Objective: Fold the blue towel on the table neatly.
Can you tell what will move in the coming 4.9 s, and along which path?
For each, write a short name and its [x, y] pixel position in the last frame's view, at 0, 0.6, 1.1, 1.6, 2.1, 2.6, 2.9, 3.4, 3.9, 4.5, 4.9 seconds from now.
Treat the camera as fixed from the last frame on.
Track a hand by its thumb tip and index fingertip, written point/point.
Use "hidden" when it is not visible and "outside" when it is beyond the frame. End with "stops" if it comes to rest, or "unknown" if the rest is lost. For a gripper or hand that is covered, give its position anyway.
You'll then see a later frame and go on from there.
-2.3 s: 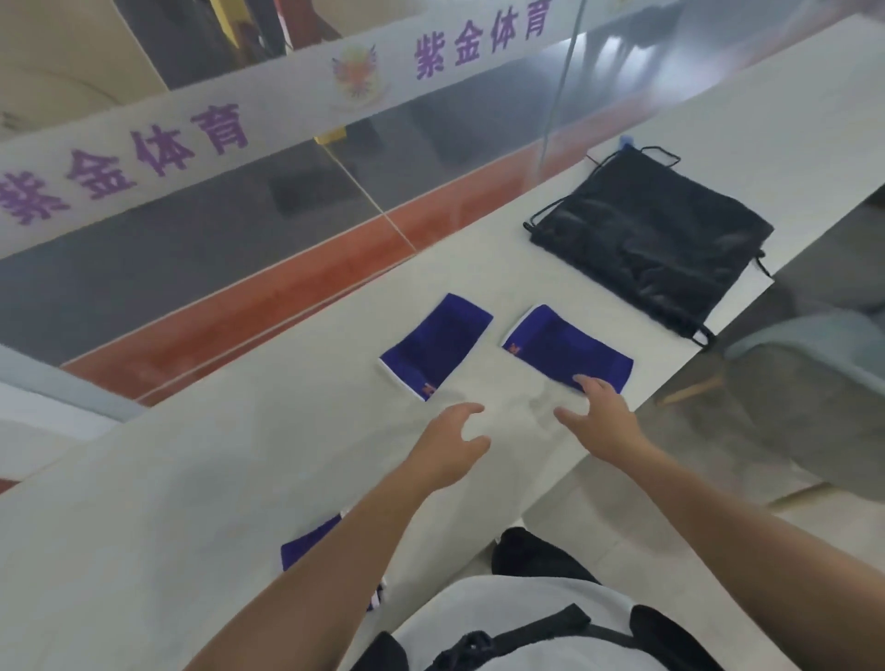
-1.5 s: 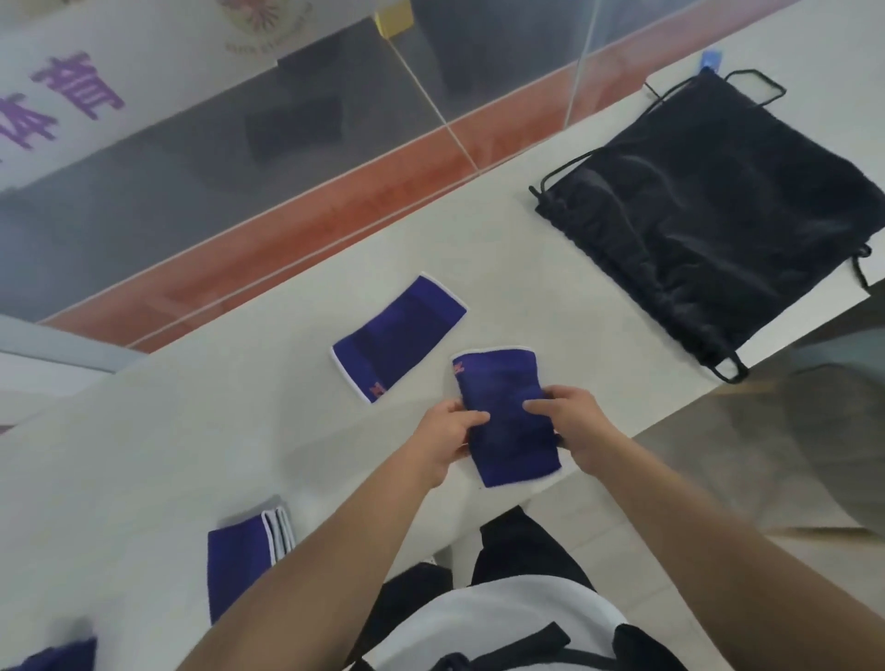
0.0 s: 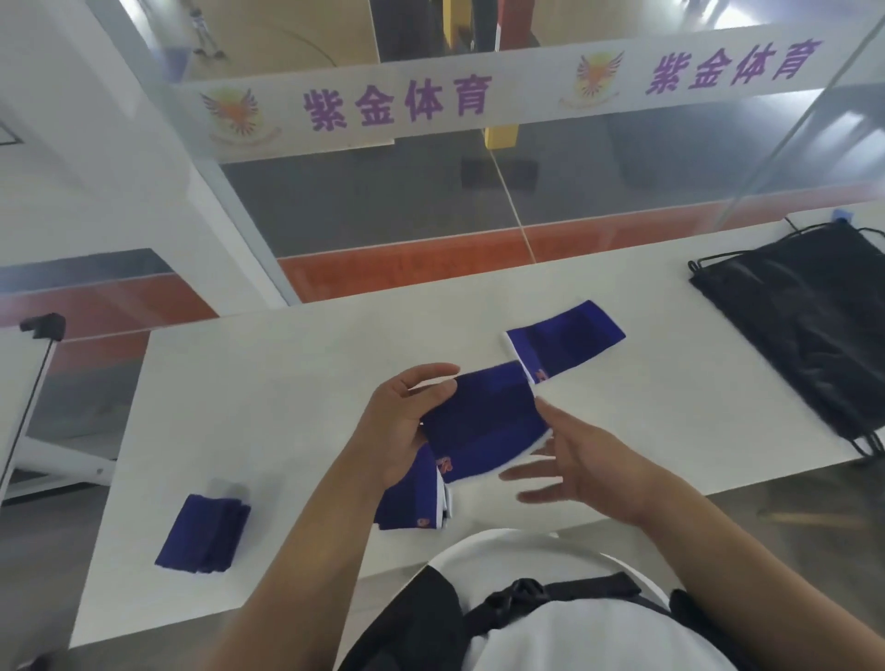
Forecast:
blue cloth with white trim: [481, 418] [400, 480] [401, 480] [409, 488] [406, 487] [414, 498] stops
blue cloth with white trim: [566, 340] [566, 340] [566, 340] [566, 340] [566, 340] [566, 340] [566, 340] [566, 338] [559, 354] [535, 421] [522, 407]
left hand: [452, 385]/[461, 373] [369, 482]/[387, 442] [373, 491]/[379, 458] [379, 495]/[383, 460] [394, 509]/[381, 459] [393, 498]/[380, 441] [441, 429]/[419, 374] [548, 367]/[525, 325] [552, 353]/[532, 331] [518, 410]/[520, 406] [494, 374]/[494, 364]
right hand: [527, 405]/[499, 426] [440, 448]/[427, 445] [429, 444]/[421, 439] [435, 445]/[433, 441] [427, 513]/[429, 463] [418, 503]/[416, 444] [504, 448]/[523, 397] [607, 390]/[626, 371] [594, 341]/[586, 350] [574, 404]/[559, 385] [575, 357]/[563, 353]

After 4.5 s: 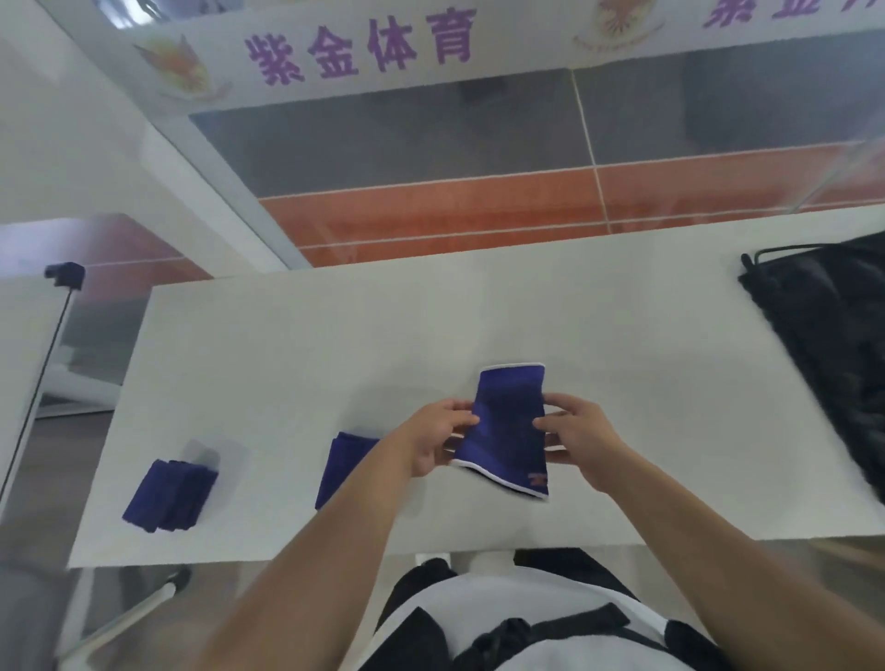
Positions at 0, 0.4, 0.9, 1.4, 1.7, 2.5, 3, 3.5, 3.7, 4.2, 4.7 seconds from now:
blue cloth with white trim: [506, 429] [460, 435] [436, 443] [394, 444] [354, 473] [355, 484] [365, 482] [366, 480] [363, 481] [340, 496] [265, 499]
stack of white-trimmed blue cloths: [79, 600] [79, 600] [79, 600] [79, 600] [79, 600] [79, 600] [79, 600] [108, 582] [85, 603] outside outside
left hand: [478, 423]/[485, 415] [420, 403]/[425, 390] [394, 406]/[410, 403] [348, 453]/[356, 425] [322, 453]/[328, 445] [323, 480]/[328, 448] [334, 482]/[339, 448] [329, 483]/[339, 446] [328, 485]/[316, 448] [313, 502]/[334, 462] [242, 493]/[254, 447]
right hand: [538, 426]/[526, 402] [514, 397]/[491, 396] [470, 405]/[460, 388] [424, 431]/[410, 421] [366, 455]/[367, 434] [369, 466]/[374, 467] [390, 474]/[399, 471] [388, 475]/[401, 469] [378, 486]/[393, 472] [359, 494]/[376, 423] [279, 504]/[261, 465]

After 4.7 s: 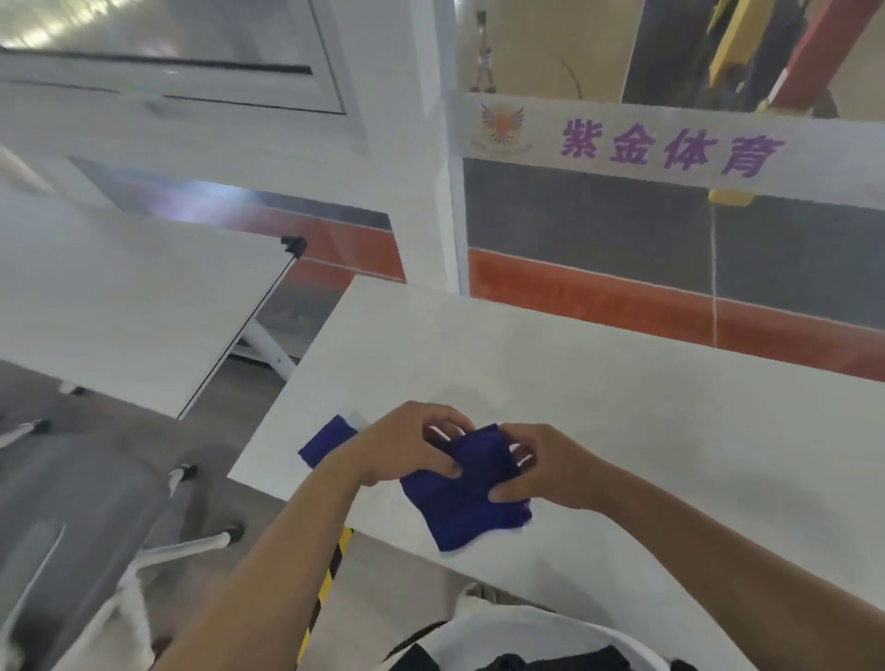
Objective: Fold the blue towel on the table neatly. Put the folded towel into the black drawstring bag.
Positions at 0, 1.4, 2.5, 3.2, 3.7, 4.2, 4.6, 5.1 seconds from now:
blue cloth with white trim: [467, 486] [434, 509] [464, 516] hidden hidden hidden hidden hidden
stack of white-trimmed blue cloths: [467, 491] [425, 518] [457, 524] [538, 489] [494, 555] [583, 659] outside outside
small stack of folded blue cloths: [326, 441] [338, 466] [361, 480] [474, 474] [488, 552] [584, 663] outside outside
left hand: [458, 471]/[475, 436] [348, 461]/[345, 454] [370, 479]/[372, 460] [463, 465]/[485, 457] [477, 543]/[512, 459] [580, 667]/[606, 545] outside outside
right hand: [488, 495]/[475, 454] [431, 526]/[451, 514] [462, 537]/[485, 519] [513, 511]/[535, 483] [514, 583]/[534, 535] outside/[668, 632] outside outside

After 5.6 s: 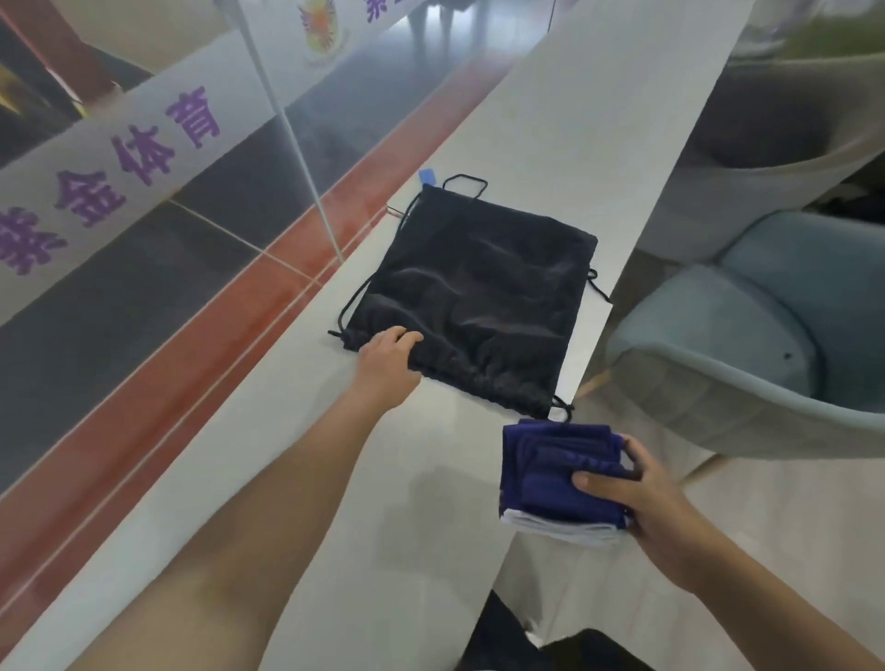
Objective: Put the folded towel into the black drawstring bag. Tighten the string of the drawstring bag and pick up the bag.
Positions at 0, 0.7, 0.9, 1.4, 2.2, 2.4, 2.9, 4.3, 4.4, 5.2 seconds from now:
stack of white-trimmed blue cloths: [563, 483] [610, 473] [638, 480] [629, 413] [622, 437] [623, 451] [615, 404] hidden hidden hidden
small stack of folded blue cloths: [568, 475] [616, 465] [645, 467] [643, 392] [626, 425] [626, 440] [620, 398] hidden hidden hidden
black drawstring bag: [473, 297] [493, 334] [514, 342] [551, 322] [561, 361] [564, 356] [567, 360] [535, 374] [528, 376] [503, 381]
left hand: [419, 371]/[416, 336] [470, 392]/[475, 372] [498, 357]/[502, 338] [558, 317]/[562, 306] [556, 303]/[566, 290] [545, 268]/[569, 293] [580, 369]/[621, 277] [576, 475]/[561, 413] [574, 479]/[531, 426] [528, 561]/[510, 527]
right hand: [577, 502]/[574, 439] [630, 480]/[618, 432] [665, 486]/[647, 437] [648, 405]/[632, 382] [614, 448]/[644, 408] [611, 475]/[644, 413] [606, 436]/[645, 366] [674, 398]/[663, 390] [653, 400]/[644, 395] [608, 397]/[606, 378]

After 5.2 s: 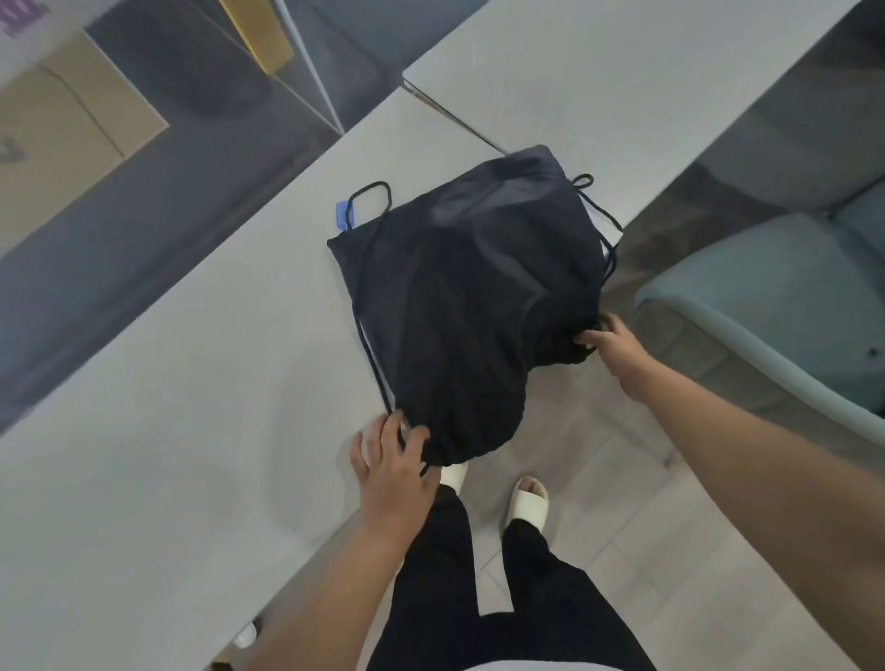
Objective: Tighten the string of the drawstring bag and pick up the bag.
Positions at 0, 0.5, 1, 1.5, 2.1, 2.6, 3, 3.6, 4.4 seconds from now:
black drawstring bag: [467, 297] [489, 313] [484, 316] [466, 308] [453, 277] [418, 137] [442, 196] [430, 202] [521, 193]
left hand: [433, 474]/[422, 440] [384, 447]/[390, 435] [326, 376]/[344, 369] [342, 427]/[348, 367] [301, 347]/[273, 370] outside outside [275, 273]/[227, 244] [532, 96]/[545, 52]
right hand: [576, 339]/[588, 319] [611, 417]/[620, 347] [669, 378]/[662, 341] [687, 352]/[678, 347] [701, 300]/[707, 319] outside outside [529, 292]/[609, 198] [646, 158]/[652, 117]

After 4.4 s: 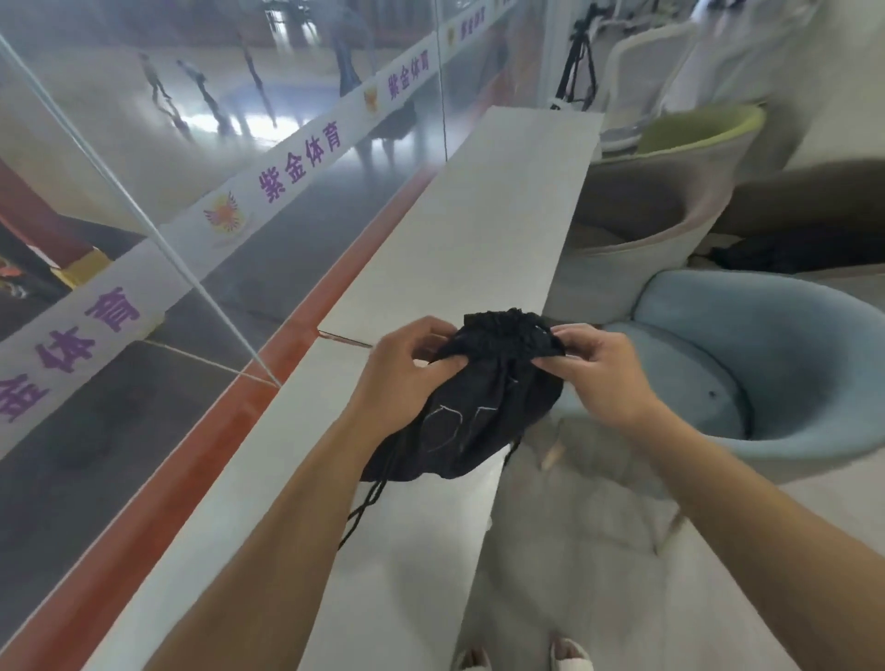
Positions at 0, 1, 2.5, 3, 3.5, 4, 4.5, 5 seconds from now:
black drawstring bag: [470, 398] outside outside outside outside outside outside outside
left hand: [465, 355]/[468, 340] outside outside outside outside outside outside outside
right hand: [533, 364]/[529, 351] outside outside outside outside outside outside outside

